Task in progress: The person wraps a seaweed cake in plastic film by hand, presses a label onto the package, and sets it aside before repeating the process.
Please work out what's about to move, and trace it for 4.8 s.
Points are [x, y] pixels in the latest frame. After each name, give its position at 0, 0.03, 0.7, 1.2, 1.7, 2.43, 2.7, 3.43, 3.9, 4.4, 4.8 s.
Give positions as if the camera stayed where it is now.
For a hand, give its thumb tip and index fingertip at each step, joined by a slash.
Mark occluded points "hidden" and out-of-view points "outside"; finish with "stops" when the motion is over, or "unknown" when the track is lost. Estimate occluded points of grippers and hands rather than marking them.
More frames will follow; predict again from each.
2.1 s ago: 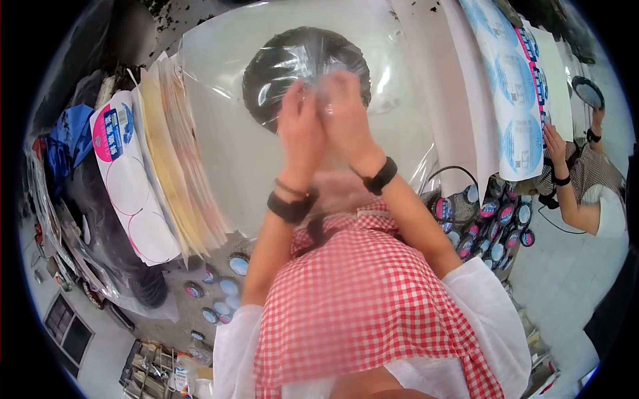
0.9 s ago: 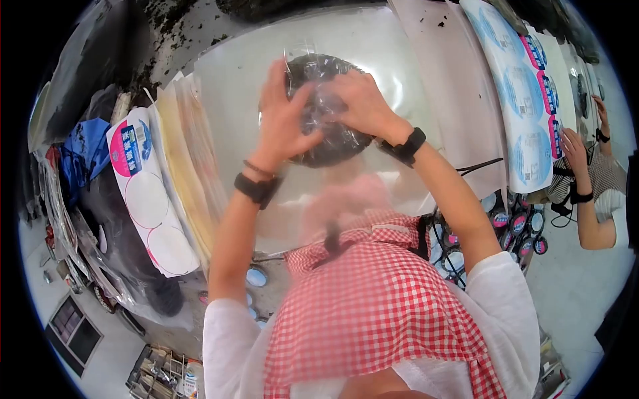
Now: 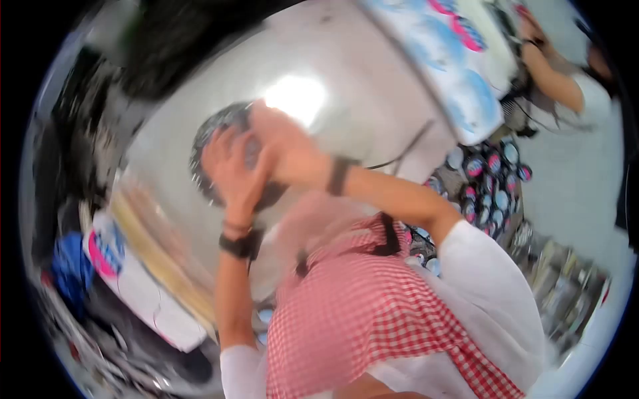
round light blue label: [469, 100] [469, 100] [475, 99] [465, 94] [454, 91] [237, 157] [244, 156] [243, 150] hidden hidden hidden
round pink and blue label: [108, 249] [108, 249] [108, 249] [108, 249] [108, 249] [108, 249] [108, 249] [108, 249] [106, 252] [107, 251] [88, 324]
left hand: [255, 147]/[250, 135] [260, 147]/[250, 136] [250, 142]/[243, 136] [249, 142]/[241, 136] [250, 144]/[234, 129] [262, 156]/[240, 142] [194, 179]/[176, 164] [234, 195]/[217, 179] [123, 247]/[119, 245] [119, 245]/[118, 245] [100, 345]/[96, 334]
right hand: [258, 151]/[254, 118] [257, 150]/[254, 117] [460, 123]/[465, 119] [461, 115]/[463, 111] [441, 133]/[439, 108] [230, 153]/[225, 122] [222, 166]/[211, 139] [260, 164]/[268, 121] [268, 211]/[236, 193] [265, 207]/[234, 193] [289, 146]/[290, 102]

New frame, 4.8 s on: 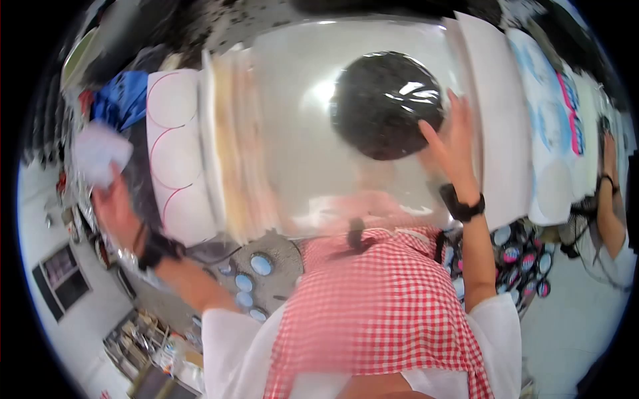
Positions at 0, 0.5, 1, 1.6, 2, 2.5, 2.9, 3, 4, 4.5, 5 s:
round seaweed cake: hidden hidden hidden outside [408, 73] [380, 119] [377, 124] [377, 121] [375, 101] stops
clear plastic film sheet: hidden hidden hidden [371, 143] [371, 143] [371, 143] [366, 149] [368, 150] [373, 106] [370, 97] [369, 92]
round pink and blue label: [102, 154] [379, 99] [375, 107] hidden hidden hidden hidden hidden hidden hidden hidden
left hand: [99, 178]/[104, 166] [373, 138]/[388, 116] [337, 104]/[323, 71] [186, 176]/[217, 99] [341, 117]/[349, 102] [339, 148]/[325, 138] [324, 216]/[320, 207] [325, 211]/[322, 203] [372, 130]/[361, 100] [367, 115]/[362, 98] [370, 101]/[359, 77]
right hand: [421, 123]/[443, 92] [417, 119]/[431, 87] [419, 124]/[424, 87] outside [437, 114]/[437, 111] [375, 171]/[371, 138] [374, 167]/[374, 141] [374, 165]/[373, 144] [382, 132]/[394, 104] [375, 118]/[381, 102] [373, 107]/[381, 81]

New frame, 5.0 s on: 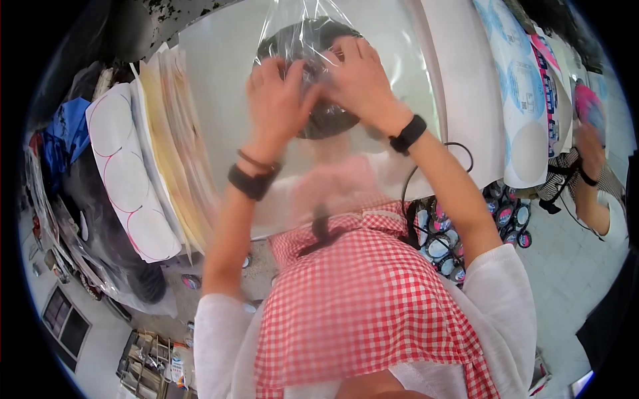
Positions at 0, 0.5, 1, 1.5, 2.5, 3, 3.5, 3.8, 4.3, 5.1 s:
round seaweed cake: [315, 78] [317, 88] [316, 87] [323, 87] [324, 87] [322, 88] [314, 92] [312, 90] [315, 91] [345, 86]
clear plastic film sheet: [313, 68] [317, 87] [315, 88] [311, 87] [310, 86] [312, 86] [312, 89] [312, 88] [319, 89] [359, 67]
round light blue label: [521, 91] [521, 91] [521, 91] [521, 91] [523, 88] [578, 116] [316, 77] [317, 86] [314, 89] hidden
left hand: [314, 80]/[297, 54] [326, 100]/[305, 68] [321, 70]/[316, 42] [334, 78]/[329, 70] [331, 73]/[327, 67] [332, 74]/[317, 56] [331, 91]/[320, 71] [331, 91]/[317, 70] [233, 97]/[222, 72] [132, 194]/[113, 197]
right hand: [318, 84]/[324, 54] [320, 93]/[319, 72] [322, 96]/[316, 63] [362, 101]/[365, 73] [509, 89]/[511, 87] [578, 133]/[576, 127] [369, 109]/[338, 87] [331, 93]/[323, 56] [277, 96]/[270, 67] [359, 127]/[334, 111]

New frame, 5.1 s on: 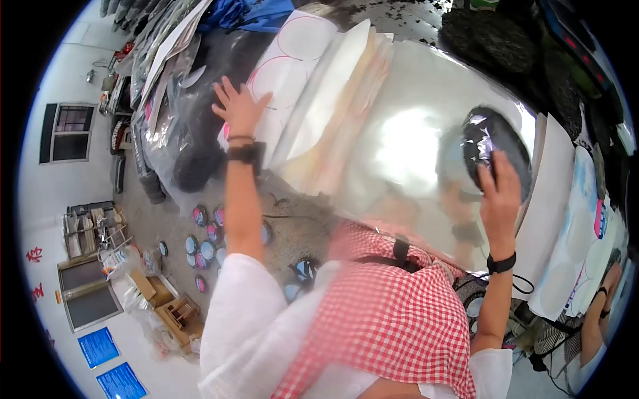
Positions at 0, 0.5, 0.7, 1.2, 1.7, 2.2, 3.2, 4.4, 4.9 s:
round seaweed cake: [496, 155] [481, 165] [481, 165] [480, 163] [478, 164] [479, 160] [295, 119] hidden hidden
clear plastic film sheet: [496, 155] [481, 165] [481, 165] [480, 163] [478, 164] [479, 160] [295, 119] hidden hidden
round pink and blue label: hidden [252, 136] [252, 134] [253, 133] [254, 132] [188, 94] hidden hidden hidden
white label backing sheet: [280, 80] [324, 109] [311, 122] [311, 122] [311, 122] hidden hidden hidden hidden
left hand: [279, 95]/[261, 80] [314, 154]/[317, 134] [278, 148]/[277, 144] [282, 150]/[280, 142] [270, 145]/[268, 140] [275, 126]/[265, 111] [308, 92]/[314, 67] [438, 139]/[435, 117] [397, 201]/[392, 191]
right hand: [484, 186]/[484, 164] [466, 195]/[462, 170] [463, 194]/[461, 168] [453, 196]/[458, 168] [454, 196]/[458, 169] [496, 185]/[516, 171] [537, 147]/[542, 125] [478, 201]/[496, 176] [447, 179]/[461, 155]

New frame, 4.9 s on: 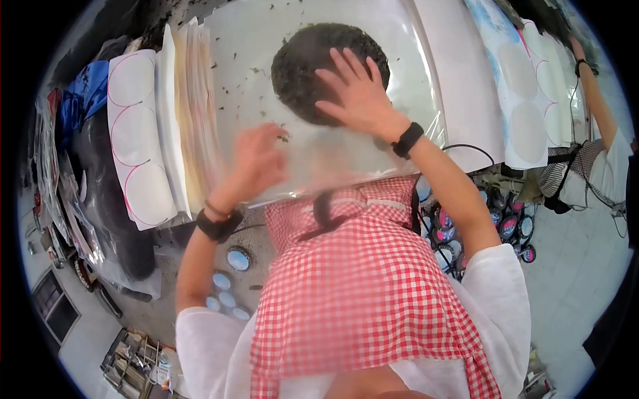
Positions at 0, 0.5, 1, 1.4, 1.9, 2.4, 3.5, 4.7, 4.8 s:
round seaweed cake: [330, 75] [323, 66] [326, 63] [322, 55] [322, 54] [317, 54] [327, 58] [334, 53] [334, 53]
clear plastic film sheet: [324, 105] [324, 110] [326, 86] [323, 72] [323, 71] [318, 71] [319, 85] [302, 93] [303, 93]
left hand: [285, 161]/[274, 156] [282, 178]/[276, 175] [343, 90]/[317, 63] [324, 79]/[310, 51] [327, 73]/[329, 56] [329, 58]/[312, 42] [328, 48]/[334, 31] [340, 54]/[343, 44] [340, 54]/[343, 44]
right hand: [322, 103]/[320, 71] [316, 97]/[316, 67] [345, 82]/[354, 77] [344, 82]/[351, 53] [335, 71]/[349, 48] [328, 68]/[333, 36] [347, 68]/[363, 32] [482, 23]/[486, 22] [482, 24]/[487, 23]

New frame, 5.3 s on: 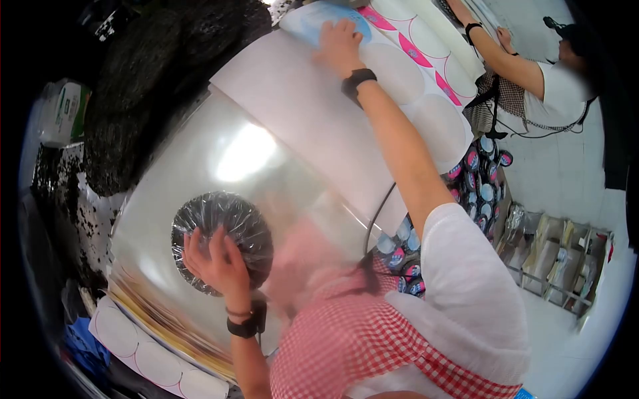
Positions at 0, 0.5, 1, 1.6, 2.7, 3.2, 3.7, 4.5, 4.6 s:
round light blue label: [332, 24] [332, 25] [331, 27] [327, 30] [329, 30] [332, 31] [332, 31] [401, 38] [417, 42]
left hand: [224, 238]/[219, 228] [224, 239]/[218, 230] [224, 238]/[217, 229] [226, 240]/[218, 232] [224, 238]/[216, 228] [225, 237]/[217, 228] [225, 238]/[217, 229] [222, 239]/[188, 235] [221, 238]/[188, 235]
right hand: [314, 55]/[329, 31] [321, 30]/[357, 16] [318, 50]/[331, 30] [324, 29]/[324, 23] [322, 44]/[326, 41] [323, 48]/[333, 32] [325, 49]/[326, 41] [431, 25]/[434, 15] [395, 83]/[394, 57]

